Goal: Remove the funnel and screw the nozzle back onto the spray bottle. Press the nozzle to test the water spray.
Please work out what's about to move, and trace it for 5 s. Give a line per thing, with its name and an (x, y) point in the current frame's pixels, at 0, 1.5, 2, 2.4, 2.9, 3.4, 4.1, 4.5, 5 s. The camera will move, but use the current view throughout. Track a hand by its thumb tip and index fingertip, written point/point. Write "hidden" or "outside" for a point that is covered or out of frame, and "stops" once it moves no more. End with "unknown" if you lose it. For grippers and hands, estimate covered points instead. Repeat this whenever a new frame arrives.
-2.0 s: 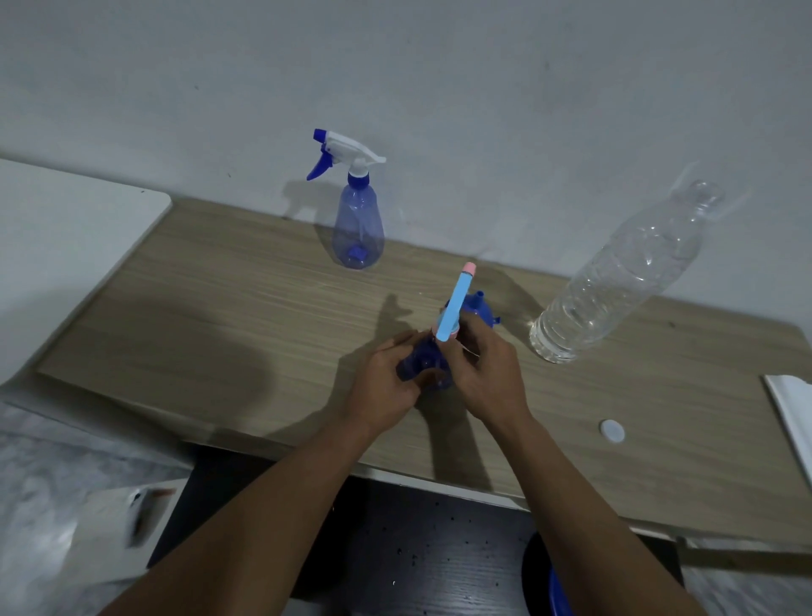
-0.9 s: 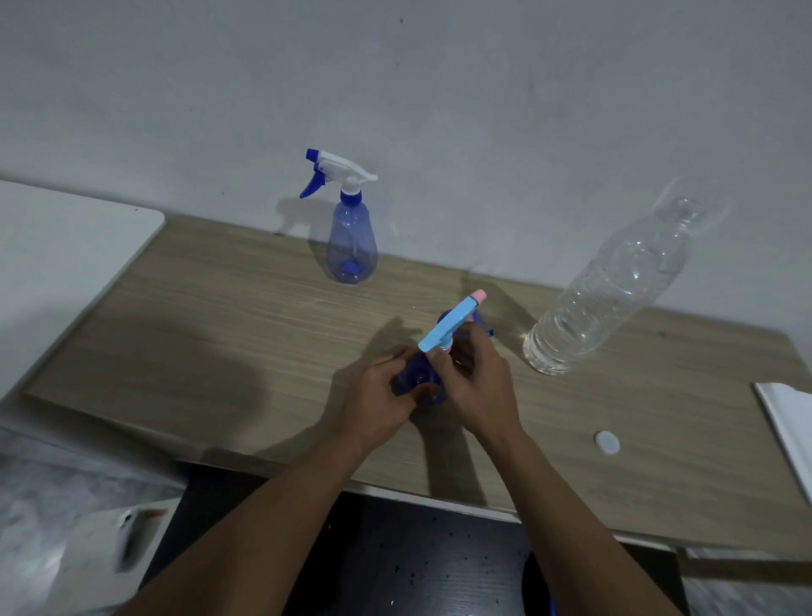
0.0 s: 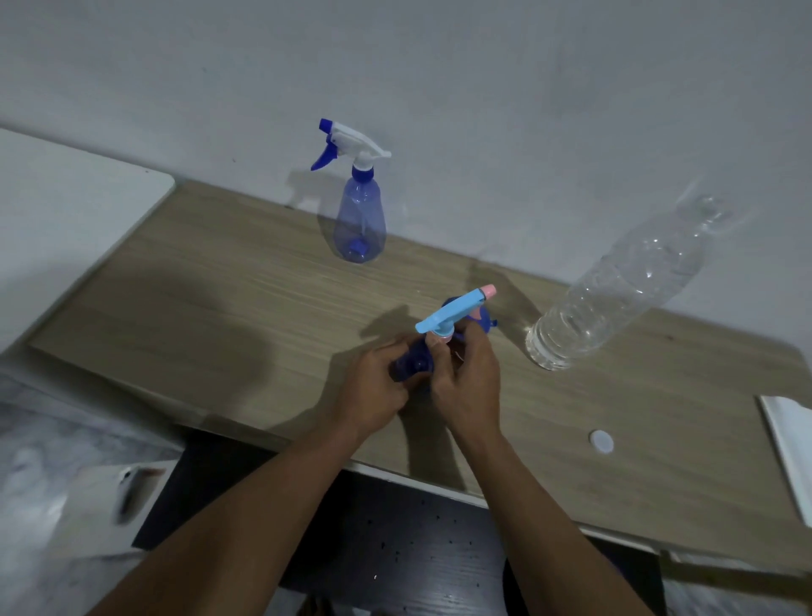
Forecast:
round purple spray bottle: (417, 362) (405, 488) (407, 496) (408, 503) (412, 507) (383, 461) (280, 260) (265, 218) (271, 204)
light blue and pink spray nozzle: (453, 312) (352, 382) (358, 388) (359, 395) (360, 398) (347, 347) (254, 182) (238, 147) (250, 136)
left hand: (430, 375)/(431, 337) (216, 370)/(181, 333) (214, 380)/(180, 338) (207, 385)/(174, 339) (207, 390)/(174, 341) (224, 368)/(196, 317) (263, 278)/(266, 241) (247, 224)/(252, 199) (257, 209)/(254, 176)
right hand: (434, 334)/(437, 330) (318, 395)/(344, 407) (327, 387)/(347, 423) (322, 400)/(345, 426) (321, 395)/(356, 432) (332, 362)/(345, 364) (266, 196)/(263, 180) (254, 153)/(248, 141) (261, 155)/(266, 114)

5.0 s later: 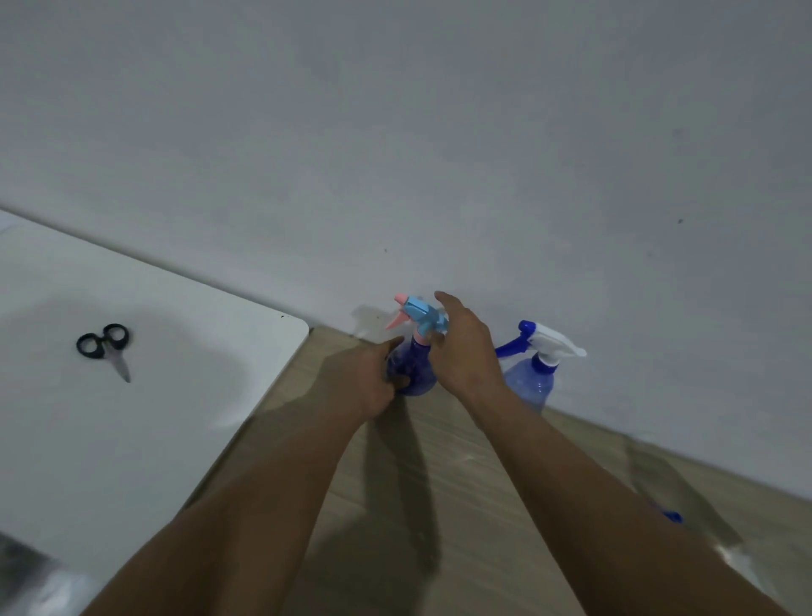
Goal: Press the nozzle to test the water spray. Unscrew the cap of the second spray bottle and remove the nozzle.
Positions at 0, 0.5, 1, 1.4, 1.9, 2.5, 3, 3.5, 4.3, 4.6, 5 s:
tall translucent blue spray bottle: (529, 384) (529, 384) (535, 427) (616, 542) outside outside outside outside outside outside outside
white and blue spray nozzle: (548, 342) (548, 342) (568, 370) (686, 481) outside outside outside outside outside outside outside
left hand: (405, 378)/(401, 338) (486, 414)/(475, 381) (536, 447)/(527, 393) (631, 586)/(611, 506) outside outside outside outside outside outside outside
right hand: (431, 335)/(438, 292) (517, 330)/(512, 287) (572, 388)/(569, 367) (683, 504)/(685, 477) outside outside outside outside outside outside outside

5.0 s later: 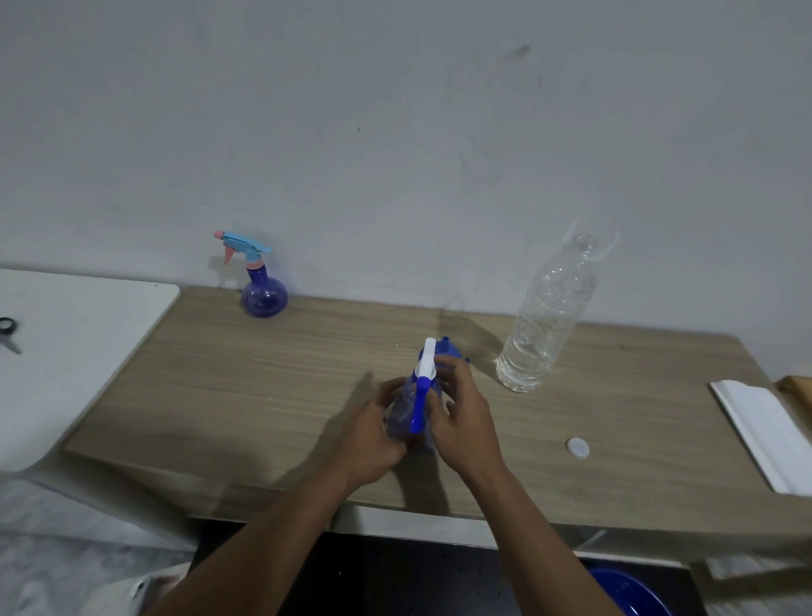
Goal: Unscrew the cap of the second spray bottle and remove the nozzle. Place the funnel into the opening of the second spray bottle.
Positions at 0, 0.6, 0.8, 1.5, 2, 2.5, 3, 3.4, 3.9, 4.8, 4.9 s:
tall translucent blue spray bottle: (403, 413) (412, 419) (415, 413) (391, 400) (387, 401) (389, 400) (388, 401) (387, 401) (379, 399) stops
white and blue spray nozzle: (425, 368) (418, 347) (425, 316) (496, 316) (461, 404) (463, 408) stops
blue plastic funnel: (445, 351) (445, 351) (445, 351) (445, 351) (445, 351) (445, 351) (435, 356) (429, 343) (392, 336) (424, 316) (423, 309)
left hand: (417, 439)/(413, 387) (423, 434)/(412, 388) (418, 443)/(413, 390) (395, 429)/(390, 382) (398, 426)/(383, 373) (403, 423)/(388, 374) (397, 425)/(379, 378) (399, 420)/(380, 373) (391, 418)/(374, 372) (387, 419)/(368, 374) (387, 420)/(365, 373)
right hand: (422, 390)/(427, 362) (422, 368)/(433, 323) (426, 336)/(445, 291) (497, 337)/(518, 308) (471, 413)/(480, 401) (469, 423)/(484, 397) (428, 372)/(445, 333) (438, 347)/(437, 327) (392, 348)/(400, 303) (411, 318)/(428, 291) (411, 304)/(420, 272)

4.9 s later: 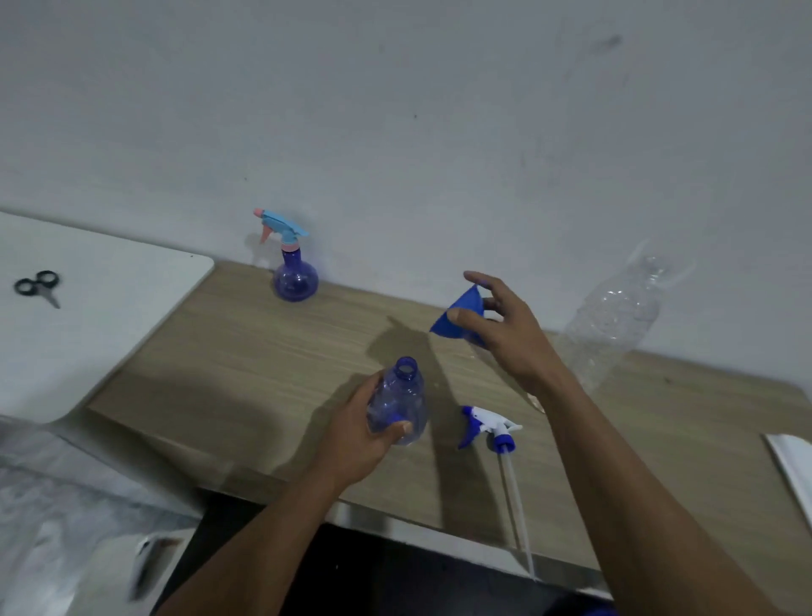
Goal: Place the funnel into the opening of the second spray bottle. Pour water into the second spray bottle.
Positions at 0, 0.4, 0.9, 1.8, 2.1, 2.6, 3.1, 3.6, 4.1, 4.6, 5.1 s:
tall translucent blue spray bottle: (400, 403) (401, 405) (400, 407) (402, 407) (413, 417) (419, 414) (411, 416) (407, 421) (400, 426) stops
blue plastic funnel: (461, 316) (412, 330) (412, 350) stops
large clear plastic water bottle: (609, 324) (609, 324) (609, 324) (609, 324) (609, 324) (599, 339) (593, 315) (579, 356) (573, 372) (586, 369) (588, 362)
left hand: (408, 427)/(390, 374) (409, 428)/(398, 376) (411, 429)/(401, 379) (407, 413)/(358, 344) (442, 390)/(357, 311) (451, 376)/(386, 306) (439, 365)/(408, 320) (447, 372)/(399, 318) (442, 370)/(414, 328) stops
right hand: (450, 310)/(464, 276) (409, 363)/(430, 322) (397, 387)/(430, 320) (480, 333)/(517, 296) (579, 320)/(691, 295) (572, 316)/(655, 277) (548, 304)/(584, 194) (529, 349)/(485, 257) (529, 353)/(465, 280) (532, 353)/(455, 289) (535, 348)/(453, 287)

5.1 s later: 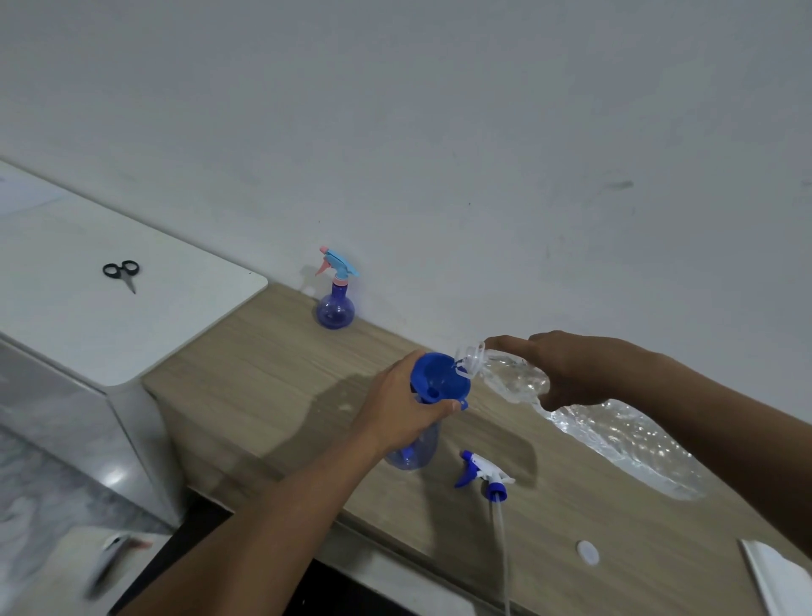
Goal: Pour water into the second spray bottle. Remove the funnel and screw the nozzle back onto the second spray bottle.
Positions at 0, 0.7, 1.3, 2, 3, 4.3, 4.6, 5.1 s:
tall translucent blue spray bottle: (415, 442) (415, 442) (415, 442) (416, 441) (430, 438) (421, 435) (421, 433) (422, 425)
blue plastic funnel: (439, 378) (440, 378) (439, 379) (440, 378) (446, 379) (436, 369) (434, 368) (485, 345)
large clear plastic water bottle: (581, 417) (595, 415) (593, 411) (583, 414) (558, 396) (562, 378) stops
left hand: (461, 401)/(446, 360) (461, 401)/(445, 362) (461, 402)/(447, 361) (460, 401)/(448, 361) (461, 407)/(444, 361) (436, 420)/(422, 402) (439, 422)/(422, 401) (441, 423)/(440, 395)
right hand: (540, 399)/(481, 337) (551, 398)/(490, 335) (552, 396)/(488, 339) (539, 398)/(485, 337) (539, 380)/(591, 342) (418, 390)/(432, 336) (420, 388)/(428, 337) (470, 369)/(485, 327)

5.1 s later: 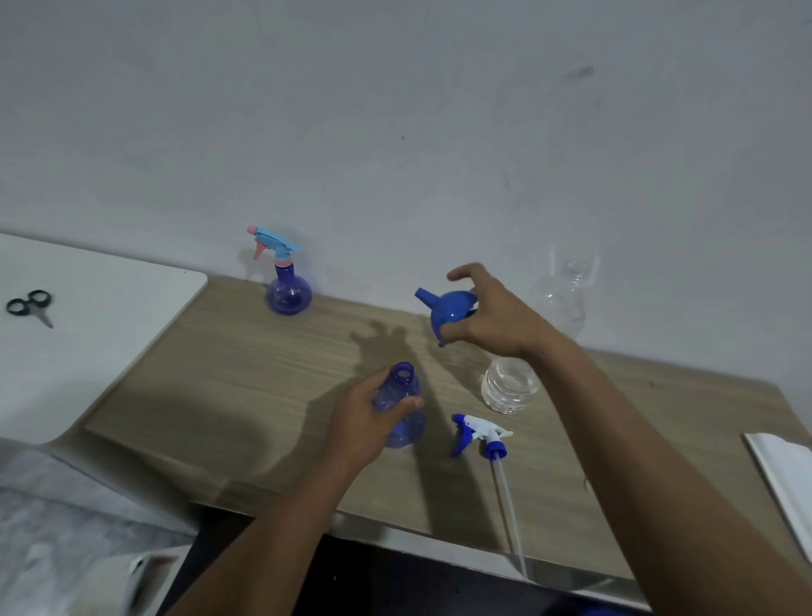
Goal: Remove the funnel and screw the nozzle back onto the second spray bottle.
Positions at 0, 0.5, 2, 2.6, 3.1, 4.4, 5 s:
white and blue spray nozzle: (481, 432) (481, 432) (477, 258) (397, 337) (388, 349) (410, 346) (408, 350)
blue plastic funnel: (449, 311) (427, 373) (425, 387) stops
left hand: (421, 401)/(413, 372) (422, 402)/(410, 368) (410, 422)/(398, 379) (417, 417)/(402, 375) (417, 417)/(403, 375) (405, 424)/(403, 384) (406, 422)/(400, 383)
right hand: (438, 339)/(448, 285) (423, 395)/(439, 364) (467, 272)/(479, 228) (392, 350)/(394, 324) (397, 365)/(386, 325) (395, 377)/(406, 372) (389, 376)/(406, 372)

